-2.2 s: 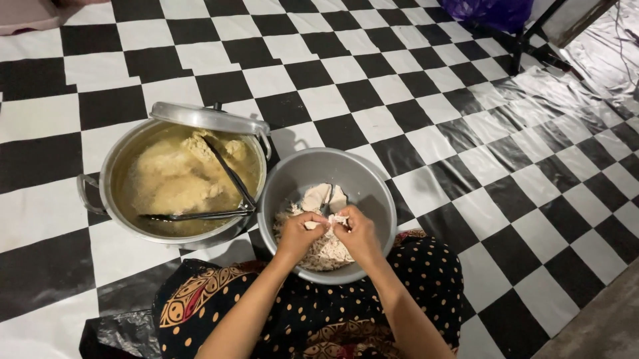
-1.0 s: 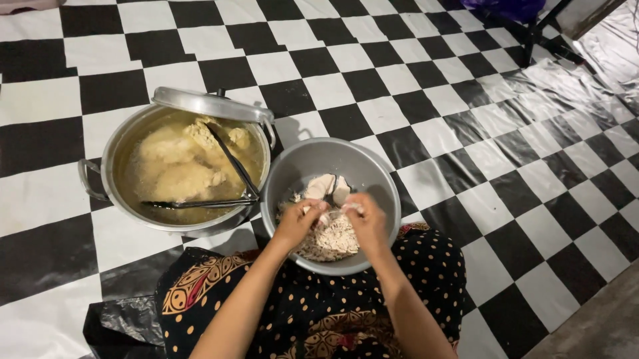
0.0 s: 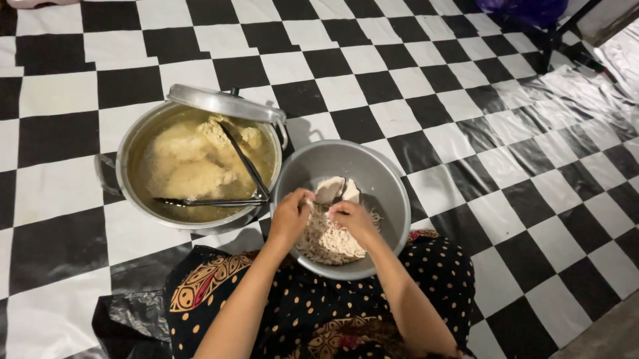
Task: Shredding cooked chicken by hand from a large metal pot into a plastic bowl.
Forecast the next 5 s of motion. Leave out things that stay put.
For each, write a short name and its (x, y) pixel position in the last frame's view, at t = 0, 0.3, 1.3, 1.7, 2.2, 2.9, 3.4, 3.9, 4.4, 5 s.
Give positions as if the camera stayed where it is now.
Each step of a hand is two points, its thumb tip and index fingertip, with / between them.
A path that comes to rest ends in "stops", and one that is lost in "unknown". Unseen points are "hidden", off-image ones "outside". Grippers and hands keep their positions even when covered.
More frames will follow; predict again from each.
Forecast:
piece of cooked chicken: (313, 205) (336, 219) (339, 216) (341, 214) (343, 214) (344, 216) (344, 217) (345, 212) (346, 212) (348, 217)
left hand: (305, 206)/(312, 198) (332, 222)/(331, 220) (335, 227)/(344, 201) (337, 219)/(341, 209) (335, 223)/(336, 205) (338, 223)/(339, 211) (338, 223)/(341, 210) (341, 221)/(343, 207) (339, 222)/(337, 197) (340, 220)/(334, 194)
right hand: (331, 218)/(331, 213) (345, 220)/(345, 209) (342, 225)/(342, 210) (356, 220)/(355, 205) (359, 217)/(358, 206) (347, 223)/(345, 214) (347, 221)/(348, 212) (356, 214)/(354, 202) (358, 214)/(355, 203) (348, 223)/(348, 215)

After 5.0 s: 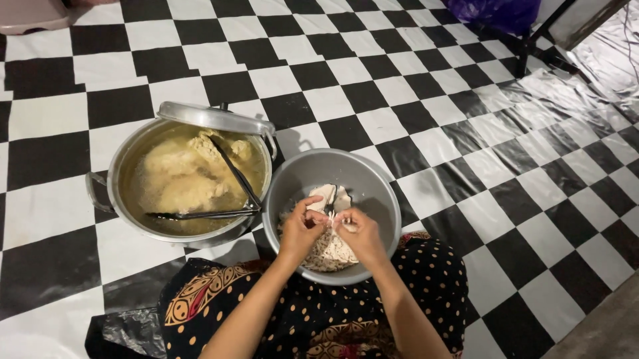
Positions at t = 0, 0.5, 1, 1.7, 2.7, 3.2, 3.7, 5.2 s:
piece of cooked chicken: (336, 222) (338, 226) (337, 222) (330, 212) (327, 218) stops
left hand: (328, 225)/(321, 200) (327, 229)/(323, 199) (329, 226)/(322, 197) (329, 221)/(326, 223) (331, 226)/(324, 221) (335, 229)/(326, 222) (332, 225)/(328, 219) (329, 225)/(326, 206)

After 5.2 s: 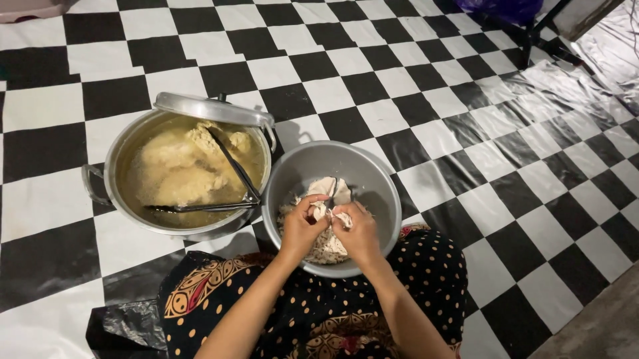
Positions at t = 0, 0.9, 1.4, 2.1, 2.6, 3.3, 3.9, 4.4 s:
left hand: (328, 219)/(325, 200) (328, 221)/(330, 217) (331, 226)/(338, 214) (328, 222)/(324, 199) (329, 219)/(326, 202) (332, 225)/(320, 194) stops
right hand: (336, 220)/(335, 212) (342, 221)/(339, 207) (349, 212)/(349, 207) (351, 218)/(353, 202) (354, 212)/(352, 204) (341, 218)/(343, 208) (355, 210)/(349, 206) (347, 216)/(343, 212)

